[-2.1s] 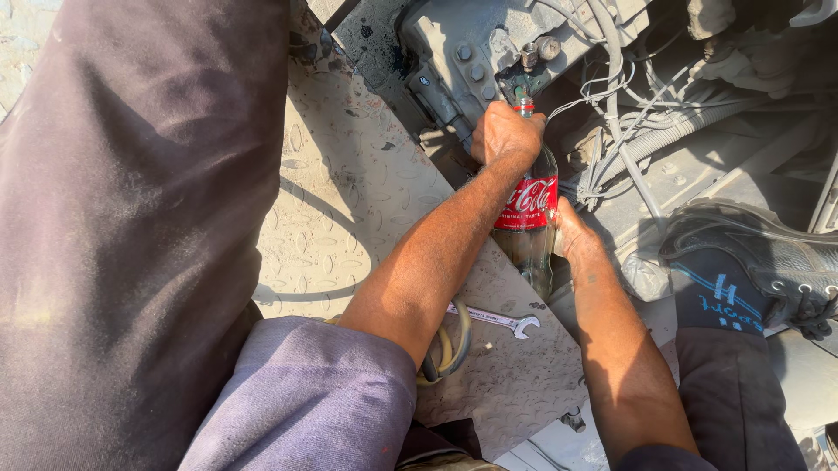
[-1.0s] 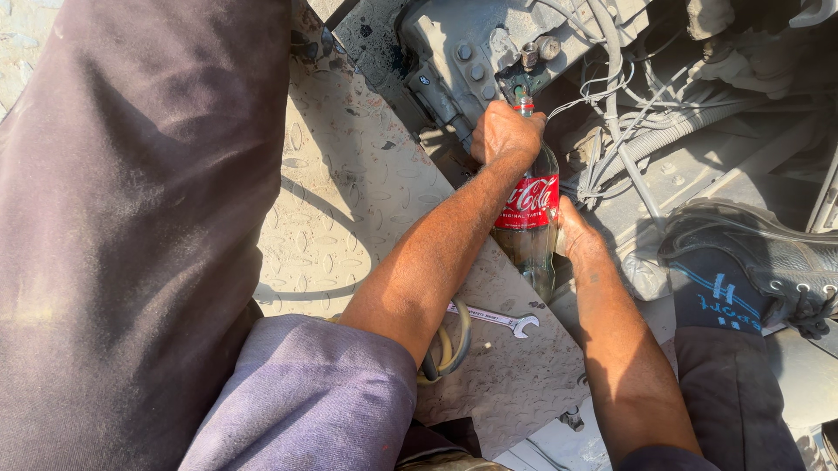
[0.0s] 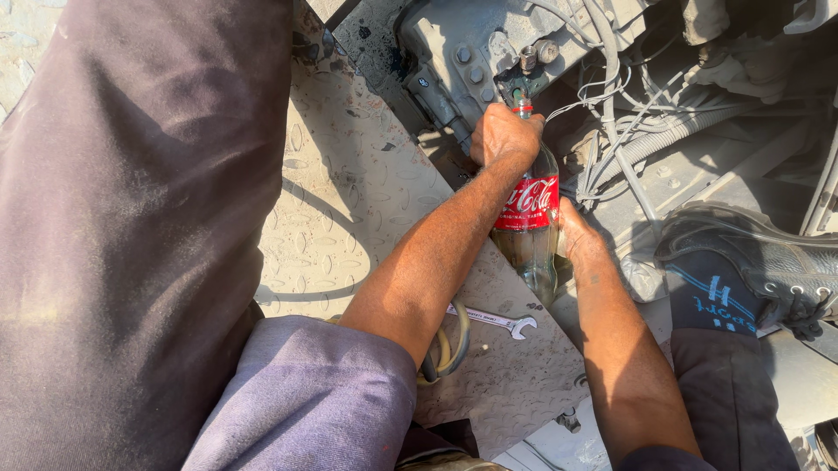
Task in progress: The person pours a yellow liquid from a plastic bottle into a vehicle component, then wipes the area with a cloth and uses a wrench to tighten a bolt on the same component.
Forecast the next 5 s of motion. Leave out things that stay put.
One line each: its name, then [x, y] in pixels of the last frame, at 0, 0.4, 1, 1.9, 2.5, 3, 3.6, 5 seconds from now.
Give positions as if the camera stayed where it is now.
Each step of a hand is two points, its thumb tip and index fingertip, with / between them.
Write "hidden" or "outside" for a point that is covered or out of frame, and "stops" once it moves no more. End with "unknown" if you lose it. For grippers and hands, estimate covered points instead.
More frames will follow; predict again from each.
plastic Coca-Cola bottle: [528, 207] [530, 207] [530, 206] [534, 207] [536, 206] [540, 206] [542, 204] [552, 206]
right hand: [550, 195]/[533, 210] [551, 196]/[534, 212] [553, 195]/[536, 211] [556, 195]/[541, 211] [560, 194]/[548, 211] [564, 194]/[551, 210] [564, 192]/[558, 209] [576, 185]/[566, 202]

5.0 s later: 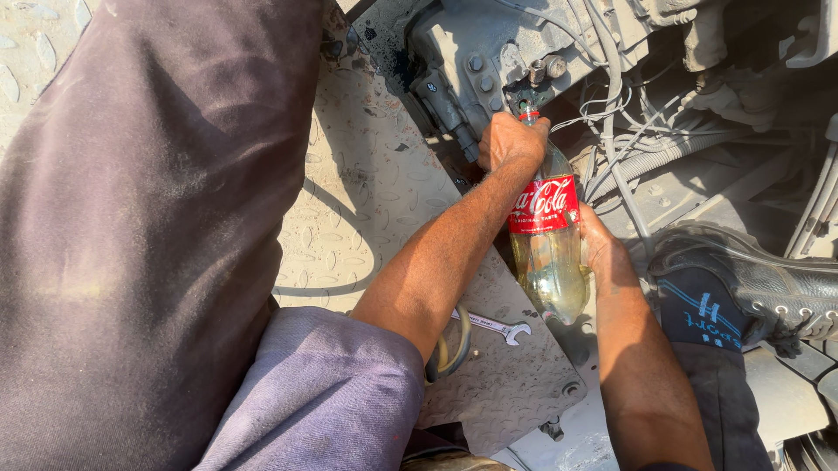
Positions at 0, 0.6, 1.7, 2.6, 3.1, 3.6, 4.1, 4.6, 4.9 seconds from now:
plastic Coca-Cola bottle: [545, 216] [550, 215] [558, 221] [576, 226] [583, 221] [598, 221] [608, 219] [622, 216] [628, 216]
left hand: [548, 124]/[521, 135] [543, 123]/[519, 136] [547, 126]/[522, 141] [545, 127]/[521, 146] [550, 120]/[526, 144] [545, 125]/[529, 149] [546, 124]/[530, 147] [546, 128]/[540, 153] [551, 131]/[544, 154]
right hand: [567, 198]/[554, 213] [586, 196]/[565, 206] [580, 196]/[562, 211] [613, 191]/[585, 207] [603, 175]/[579, 199] [616, 168]/[608, 199] [617, 195]/[623, 201] [624, 188]/[630, 201] [617, 188]/[618, 203]

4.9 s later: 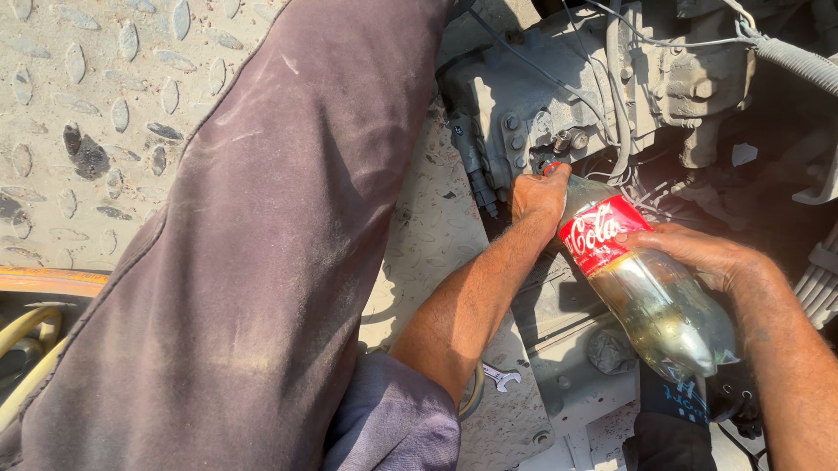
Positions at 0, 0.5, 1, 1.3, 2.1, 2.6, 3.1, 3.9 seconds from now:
plastic Coca-Cola bottle: [625, 260] [622, 255] [629, 251] [632, 250] [567, 246] [588, 265] hidden hidden
left hand: [569, 169]/[555, 187] [553, 168]/[544, 186] [560, 167]/[546, 181] [564, 168]/[548, 180] [552, 144]/[520, 156] [717, 193]/[660, 174] unknown
right hand: [627, 237]/[616, 247] [615, 234]/[615, 232] [616, 235]/[612, 236] [617, 235]/[616, 233] [573, 237]/[561, 233] [586, 275]/[605, 234] [731, 419]/[802, 350] [644, 363]/[658, 318]

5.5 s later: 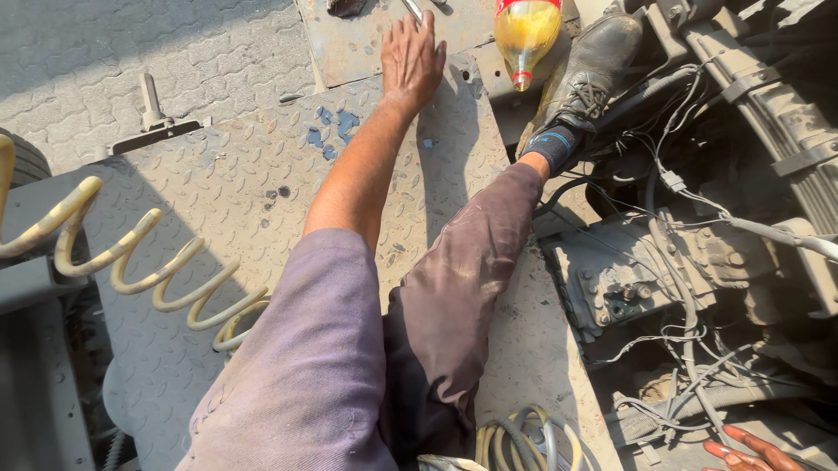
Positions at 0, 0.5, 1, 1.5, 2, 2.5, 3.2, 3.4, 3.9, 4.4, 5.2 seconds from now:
dirty pinkish rag: [347, 7] [366, 7] [388, 7] outside hidden [723, 384] [723, 394] [749, 377] [704, 350] [731, 353] [714, 382]
left hand: [439, 44]/[421, 17] [606, 112]/[610, 103] [635, 123]/[633, 143] [808, 152]/[791, 157] outside [674, 310]/[659, 273] [703, 340]/[683, 306] [719, 344]/[708, 298] [645, 261]/[648, 252] [638, 265]/[653, 252] [655, 352]/[648, 304]

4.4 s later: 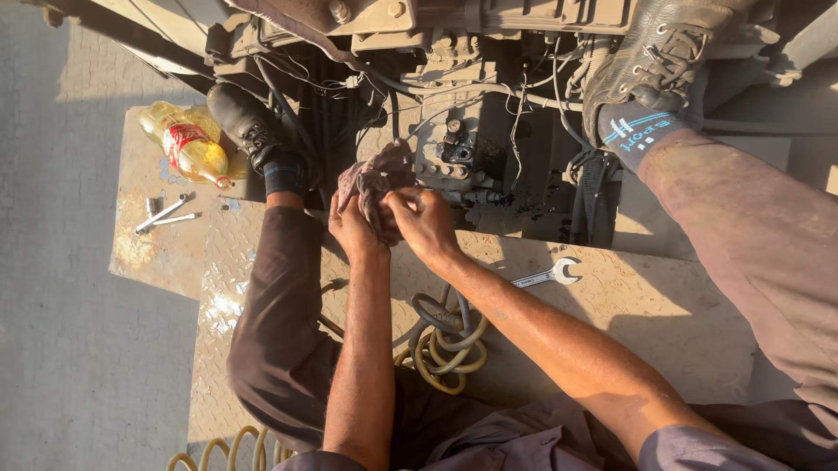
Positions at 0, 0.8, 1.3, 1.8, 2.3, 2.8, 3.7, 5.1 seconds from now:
dirty pinkish rag: [376, 186] [414, 192] [398, 170] [408, 104] [456, 91] [467, 87] [459, 81] [459, 88]
small metal filler plug bolt: [449, 149] hidden hidden [401, 165] [420, 164] stops
left hand: [359, 191]/[357, 175] [427, 206]/[414, 184] [432, 205]/[392, 156] [395, 171]/[386, 157] [423, 172]/[418, 161] [420, 173]/[417, 164] [422, 170]/[426, 162] [410, 168]/[425, 163]
right hand: [390, 197]/[388, 203] [431, 171]/[423, 182] [370, 164]/[378, 154] [382, 123]/[402, 81] [443, 99]/[452, 78] [449, 88]/[461, 72] [438, 83]/[449, 63] [438, 86]/[454, 62]

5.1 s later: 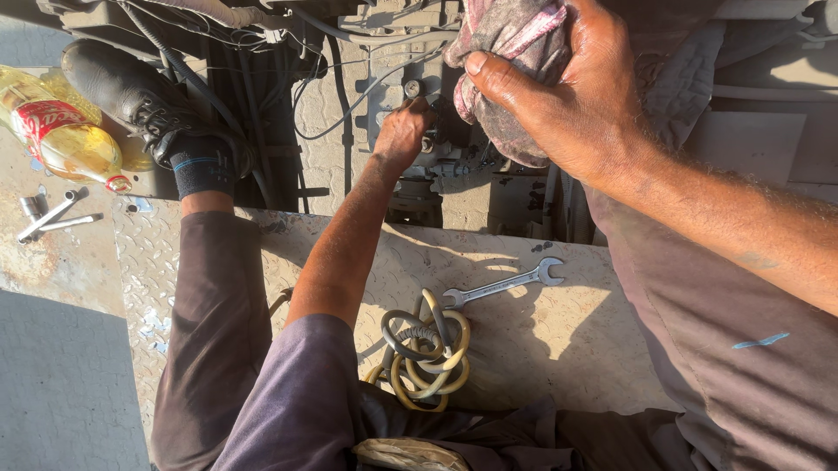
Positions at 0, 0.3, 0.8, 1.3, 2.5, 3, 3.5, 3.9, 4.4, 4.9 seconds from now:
dirty pinkish rag: [513, 68] [511, 67] [511, 71] [511, 71] [510, 71] [509, 77] [508, 78] [513, 75] [523, 78] [439, 96]
left hand: [412, 129]/[430, 120] [429, 127]/[427, 117] [413, 126]/[413, 119] [416, 131]/[425, 113] [409, 120]/[412, 122] [426, 121]/[422, 124] [423, 127]/[414, 123] [431, 114]/[417, 123] [426, 115]/[413, 120] [343, 76]/[360, 58]
right hand: [476, 70]/[499, 19] [474, 70]/[498, 19] [473, 71]/[498, 20] [472, 72]/[494, 25] [476, 71]/[496, 27] [480, 76]/[500, 34] [477, 76]/[497, 32] [488, 71]/[509, 37] [489, 65]/[515, 24] [385, 79]/[413, 18]

